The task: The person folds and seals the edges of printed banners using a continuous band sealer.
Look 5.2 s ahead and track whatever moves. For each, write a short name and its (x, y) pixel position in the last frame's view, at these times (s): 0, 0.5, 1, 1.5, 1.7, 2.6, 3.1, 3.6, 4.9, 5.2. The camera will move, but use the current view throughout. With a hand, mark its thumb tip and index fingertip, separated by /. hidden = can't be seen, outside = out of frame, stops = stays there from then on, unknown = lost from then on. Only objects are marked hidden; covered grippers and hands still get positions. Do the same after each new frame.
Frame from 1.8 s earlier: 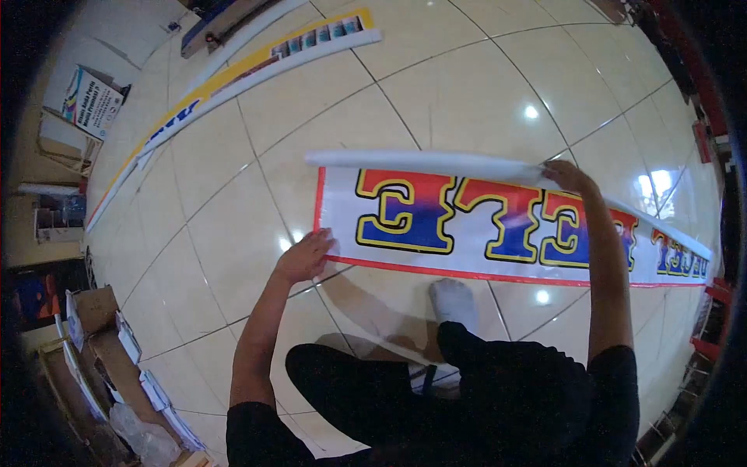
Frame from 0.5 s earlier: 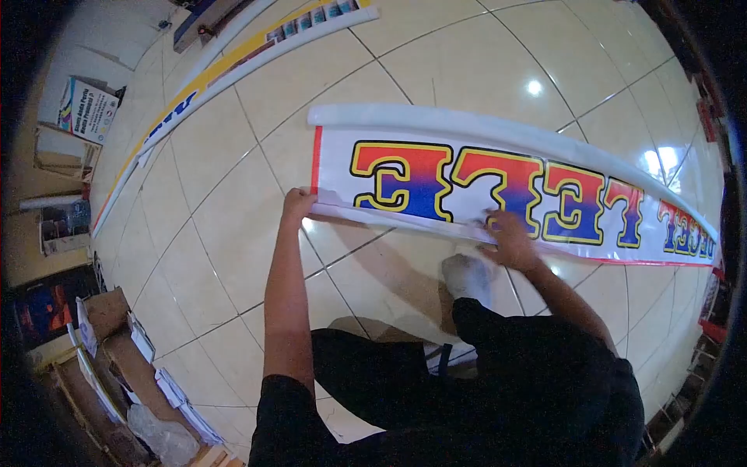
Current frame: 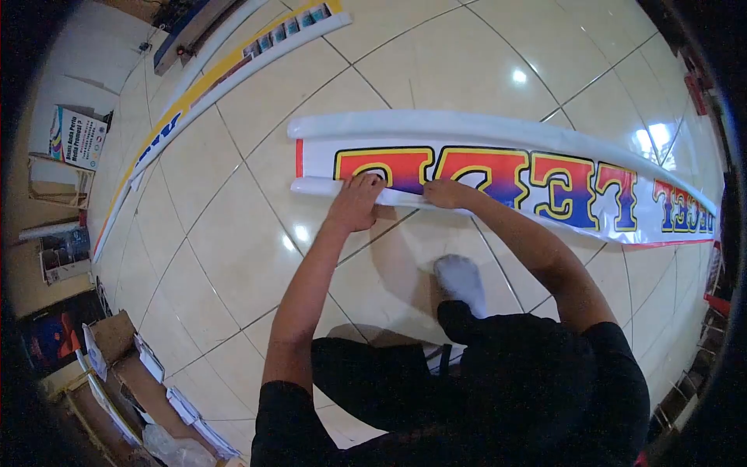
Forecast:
white food-stall banner with red border: (537, 177) (569, 202) (530, 200) (500, 202) (528, 229) (461, 225) (442, 260) (447, 262) (340, 268) (339, 262)
left hand: (372, 203)/(379, 179) (286, 222)/(290, 209) (417, 243)/(420, 225) (362, 232)/(361, 225) (293, 273)/(294, 257) (465, 291)/(449, 275) (340, 308)/(329, 289) (344, 318)/(338, 298) (481, 286)/(478, 277) (500, 263)/(490, 246)
right hand: (428, 200)/(421, 195) (552, 238)/(551, 228) (544, 246)/(536, 226) (614, 242)/(617, 227) (616, 247)/(618, 234) (611, 166)/(604, 143) (616, 187)/(608, 164) (553, 293)/(540, 263) (642, 219)/(645, 196) (585, 243)/(575, 231)

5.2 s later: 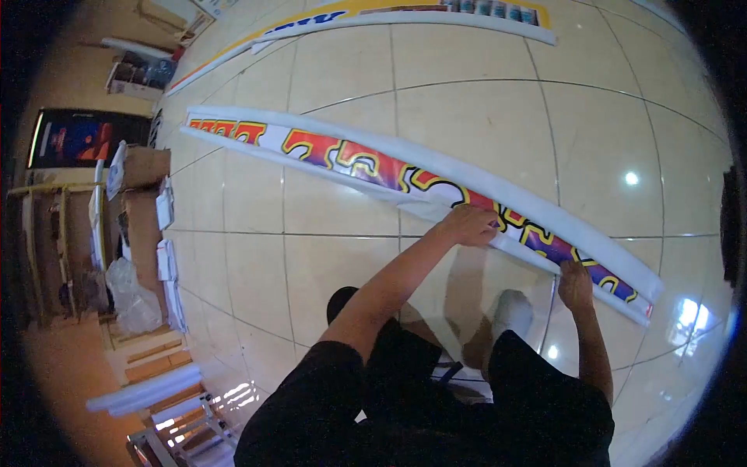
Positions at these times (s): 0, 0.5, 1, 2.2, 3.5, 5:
white food-stall banner with red border: (385, 170) (394, 169) (423, 165) (392, 146) (411, 154) (402, 126)
left hand: (491, 238)/(492, 224) (435, 217)/(437, 203) (436, 207)/(440, 201) (359, 177)/(368, 160) (296, 172)/(300, 160) (317, 157)/(333, 137)
right hand: (565, 280)/(563, 265) (533, 230)/(542, 201) (530, 164)/(528, 150) (572, 279)/(583, 246) (485, 139)/(483, 118) (539, 211)/(535, 181)

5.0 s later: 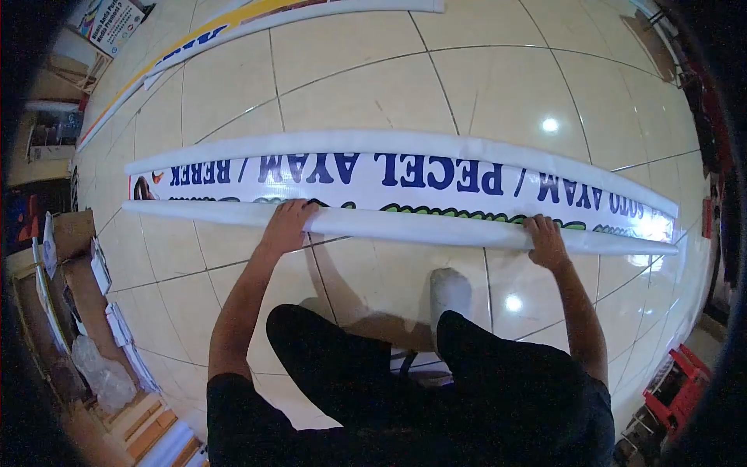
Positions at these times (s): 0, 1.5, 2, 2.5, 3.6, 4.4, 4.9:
white food-stall banner with red border: (397, 187) (389, 200) (413, 181) (449, 170) (489, 223) (436, 216) (420, 198)
left hand: (300, 233)/(313, 206) (321, 247)/(331, 227) (319, 255)/(326, 229) (309, 232)/(316, 199) (420, 261)/(432, 237) (329, 204)/(319, 179) (377, 254)/(380, 228)
right hand: (534, 249)/(528, 223) (453, 153)/(436, 137) (486, 193)/(476, 158) (487, 244)/(482, 215) (572, 248)/(568, 232) (557, 246)/(553, 233) (436, 247)/(431, 218)

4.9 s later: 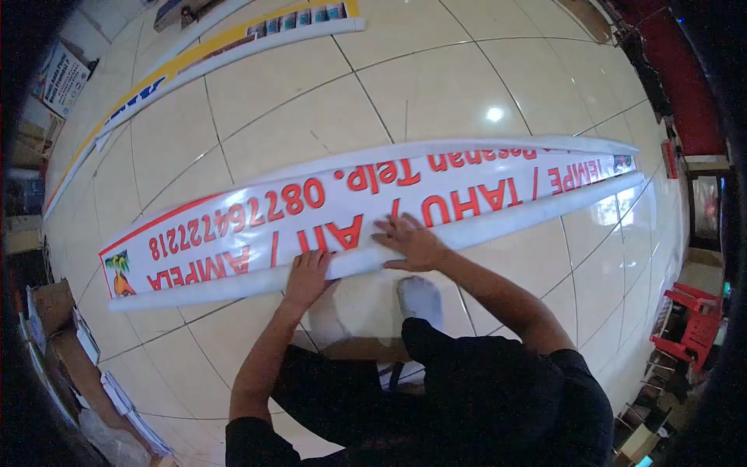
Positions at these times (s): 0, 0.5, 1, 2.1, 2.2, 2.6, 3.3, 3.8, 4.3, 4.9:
white food-stall banner with red border: (362, 216) (322, 214) (313, 201) (278, 218) (298, 222) (271, 211) (240, 203) (318, 162) (331, 156) (285, 195)
left hand: (333, 280)/(329, 253) (204, 293)/(190, 276) (316, 273)/(316, 242) (212, 287)/(207, 253) (222, 288)/(218, 254) (193, 259)/(187, 230) (200, 243)/(199, 213) (204, 215)/(212, 188) (198, 213)/(197, 188) (177, 249)/(180, 226)
right hand: (388, 261)/(376, 233) (499, 168)/(509, 154) (538, 151)/(562, 141) (531, 222)/(523, 200) (498, 233)/(486, 211) (453, 216)/(436, 183) (477, 178)/(471, 150) (483, 160)/(473, 131) (443, 161)/(425, 130) (411, 193)/(391, 172)

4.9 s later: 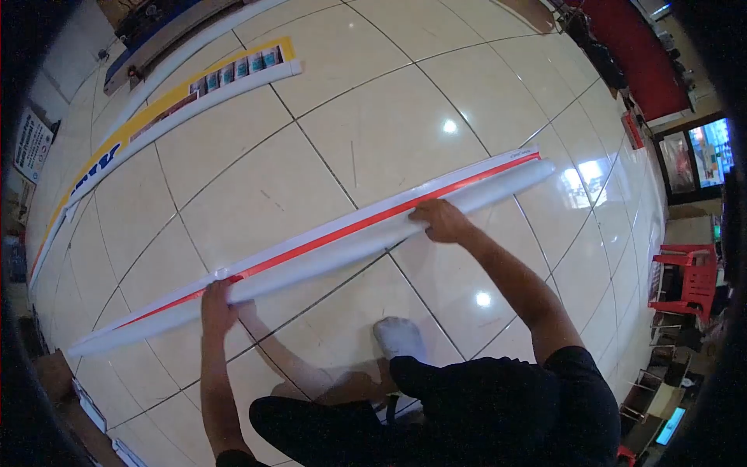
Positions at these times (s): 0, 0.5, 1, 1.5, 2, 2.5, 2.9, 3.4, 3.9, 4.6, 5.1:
white food-stall banner with red border: (333, 243) (325, 231) (240, 172) (325, 29) outside outside outside outside outside outside outside
left hand: (227, 305)/(228, 283) (253, 289)/(241, 255) (208, 297)/(187, 278) (284, 149)/(271, 129) (412, 13)/outside (337, 56)/(333, 39) outside (330, 25)/(326, 11) (314, 24)/(308, 7) (320, 8)/outside (298, 18)/(290, 1)
right hand: (430, 225)/(412, 212) (428, 216)/(406, 182) (341, 153)/(322, 134) (386, 100)/(400, 84) (387, 98)/(399, 87) (385, 102)/(398, 89) (386, 105)/(397, 98) (385, 108)/(397, 97) (384, 108)/(395, 95) (385, 110)/(399, 97) (383, 115)/(394, 99)

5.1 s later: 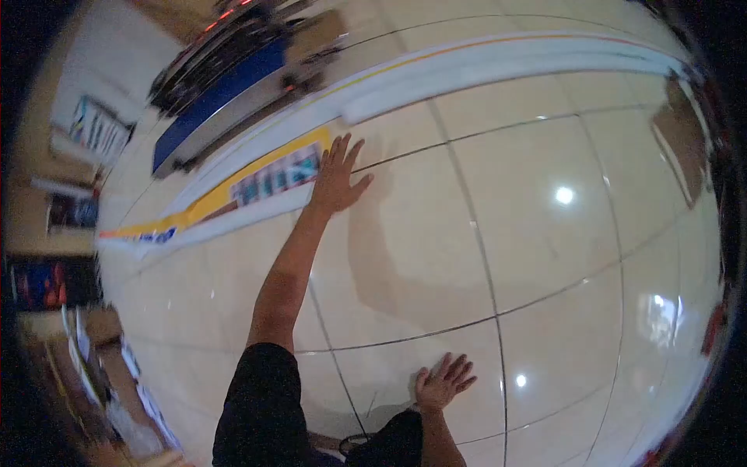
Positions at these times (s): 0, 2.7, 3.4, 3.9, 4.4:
yellow banner with white back: (204, 210) (317, 436) (114, 303) (335, 403) (291, 403)
right hand: (423, 372)/(447, 354) outside unknown

